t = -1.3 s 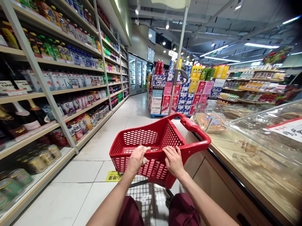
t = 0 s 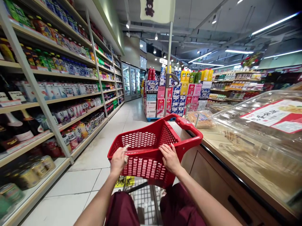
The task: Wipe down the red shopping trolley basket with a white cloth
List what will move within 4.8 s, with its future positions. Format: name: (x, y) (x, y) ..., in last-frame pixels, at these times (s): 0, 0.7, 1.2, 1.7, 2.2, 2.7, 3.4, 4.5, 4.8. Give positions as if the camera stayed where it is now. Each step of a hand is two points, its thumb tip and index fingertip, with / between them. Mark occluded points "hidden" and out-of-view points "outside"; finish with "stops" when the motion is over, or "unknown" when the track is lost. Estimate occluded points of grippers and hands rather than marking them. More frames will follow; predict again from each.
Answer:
white cloth: (125, 154) (145, 154) (153, 150) (157, 149) (161, 156) (170, 150) (169, 170) (177, 138) (186, 137)
left hand: (131, 152)/(135, 147) (141, 152)/(143, 149) (150, 146)/(151, 143) (155, 149)/(154, 146) (146, 151)/(151, 148) (169, 158)/(171, 149) (169, 163)/(172, 159) (155, 154)/(153, 144) (152, 159)/(151, 146)
right hand: (163, 155)/(158, 147) (163, 155)/(157, 148) (156, 158)/(156, 150) (166, 148)/(167, 145) (177, 133)/(177, 130) (174, 146)/(172, 143) (168, 163)/(163, 155) (169, 145)/(167, 137) (172, 146)/(170, 137)

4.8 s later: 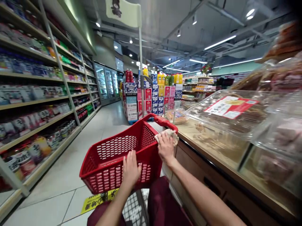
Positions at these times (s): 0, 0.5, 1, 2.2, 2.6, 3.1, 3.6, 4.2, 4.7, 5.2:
white cloth: (168, 136) (151, 148) (153, 146) (161, 151) (163, 151) (160, 153) (143, 155) (112, 176) (100, 185) (121, 163)
left hand: (137, 166)/(135, 152) (132, 172)/(131, 157) (124, 175)/(123, 160) (119, 177)/(116, 162) (119, 176)/(115, 162) (118, 177)/(116, 162) (110, 181)/(108, 167) (83, 193)/(91, 174) (82, 193)/(91, 174) (98, 185)/(103, 168)
right hand: (156, 147)/(153, 139) (149, 154)/(143, 148) (151, 155)/(144, 149) (163, 157)/(159, 155) (165, 155)/(160, 151) (164, 156)/(159, 153) (144, 163)/(140, 162) (109, 181)/(109, 183) (104, 184)/(104, 184) (127, 171)/(126, 169)

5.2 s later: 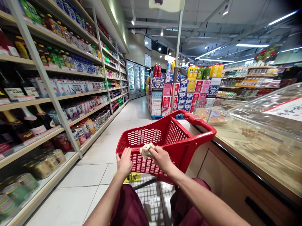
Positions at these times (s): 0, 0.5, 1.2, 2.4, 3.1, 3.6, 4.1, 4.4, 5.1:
white cloth: (146, 150) (165, 159) (200, 133) (176, 143) (200, 132) (183, 137) (179, 139) (181, 139) (200, 132)
left hand: (127, 163)/(131, 150) (136, 161)/(138, 149) (147, 161)/(147, 147) (150, 163)/(151, 148) stops
right hand: (151, 158)/(150, 156) (169, 157)/(168, 158) (201, 137)/(196, 133) (180, 143)/(175, 139) (190, 142)/(186, 135) (185, 145)/(181, 138) (180, 147)/(175, 141) (182, 148)/(178, 140) (190, 143)/(187, 136)

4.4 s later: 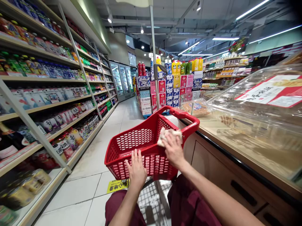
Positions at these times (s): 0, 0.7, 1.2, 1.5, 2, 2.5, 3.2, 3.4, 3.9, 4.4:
white cloth: (168, 136) (184, 127) (175, 132) (178, 129) (179, 127) (171, 132) (178, 128) (161, 139) (165, 136) (181, 127)
right hand: (169, 145)/(164, 138) (176, 139)/(172, 133) (172, 142)/(169, 135) (173, 140)/(169, 134) (173, 138)/(170, 132) (169, 142)/(166, 135) (172, 140)/(169, 134) (166, 144)/(162, 138) (169, 143)/(165, 138) (174, 137)/(171, 132)

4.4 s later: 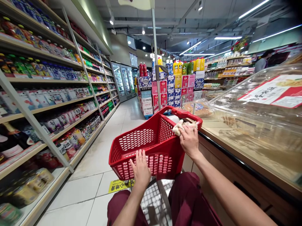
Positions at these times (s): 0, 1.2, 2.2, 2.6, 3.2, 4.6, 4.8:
white cloth: (182, 127) (173, 131) (153, 146) (151, 146) (168, 135) (157, 142) (156, 141)
left hand: (145, 168)/(143, 151) (140, 169)/(139, 153) stops
right hand: (175, 138)/(172, 132) (169, 141)/(166, 135) (160, 148)/(155, 142) (158, 149)/(153, 143) (165, 144)/(161, 138) (161, 145)/(157, 140) (160, 146)/(156, 140)

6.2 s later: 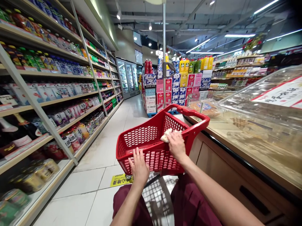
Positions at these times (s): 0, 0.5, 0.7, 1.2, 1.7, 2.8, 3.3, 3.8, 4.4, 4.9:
white cloth: (168, 135) (153, 140) (156, 143) (148, 146) (146, 142) (149, 144) (148, 146) (138, 147) (145, 146) (148, 144)
left hand: (143, 165)/(141, 150) (154, 151)/(153, 140) (150, 147)/(152, 144) (140, 151)/(144, 144) (151, 148)/(151, 142) (141, 148)/(144, 143) (141, 148)/(143, 142) (137, 150)/(139, 143) (139, 149)/(141, 143) (140, 148)/(143, 142)
right hand: (169, 141)/(165, 136) (156, 143)/(154, 134) (163, 139)/(161, 133) (160, 142)/(157, 138) (159, 140)/(157, 136) (158, 140)/(156, 136) (159, 141)/(157, 136) stops

